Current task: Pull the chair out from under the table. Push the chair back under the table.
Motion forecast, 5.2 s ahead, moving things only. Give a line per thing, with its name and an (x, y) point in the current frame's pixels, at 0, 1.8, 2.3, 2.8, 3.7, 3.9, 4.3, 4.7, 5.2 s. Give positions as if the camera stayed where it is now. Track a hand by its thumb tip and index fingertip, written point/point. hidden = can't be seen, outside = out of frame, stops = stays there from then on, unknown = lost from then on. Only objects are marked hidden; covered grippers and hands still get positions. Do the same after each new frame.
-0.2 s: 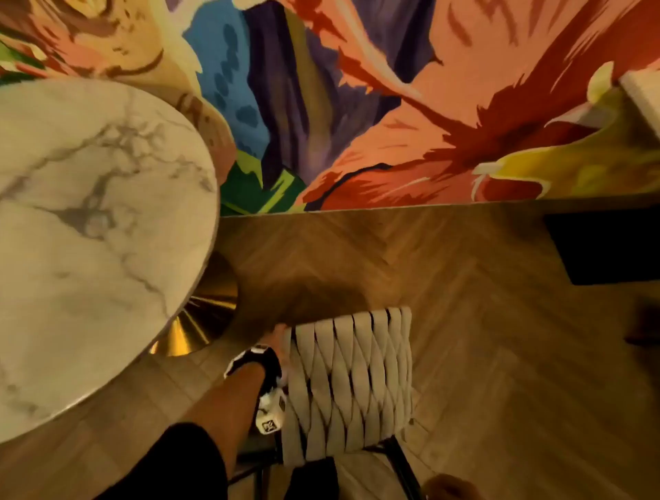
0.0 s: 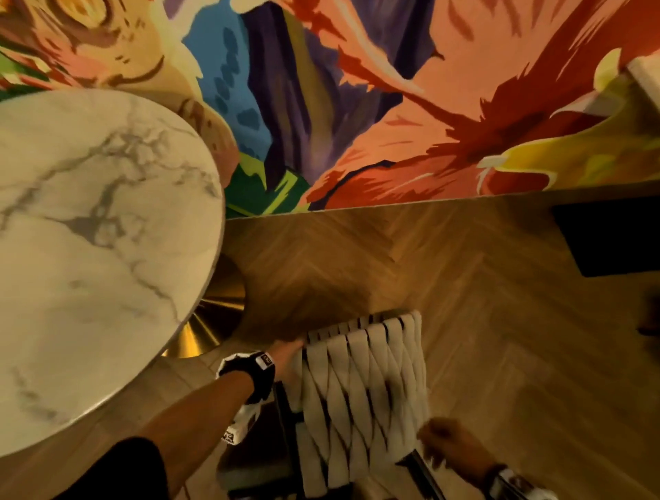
woven-back chair with dark seat: (345, 412) hidden hidden hidden (344, 237) (343, 232) (337, 225) (317, 208) (311, 218)

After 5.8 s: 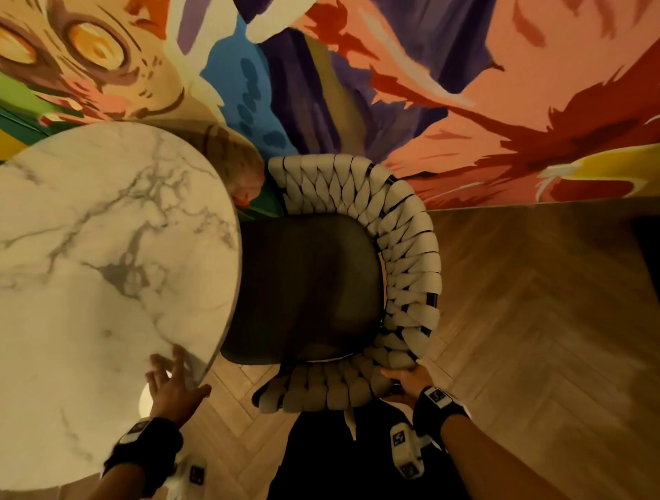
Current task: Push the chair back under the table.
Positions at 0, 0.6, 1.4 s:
left hand: (208, 390)/(174, 348) (208, 391)/(172, 349) (263, 405)/(264, 387)
right hand: (377, 370)/(382, 363) (414, 304)/(425, 308) (416, 290)/(430, 301)

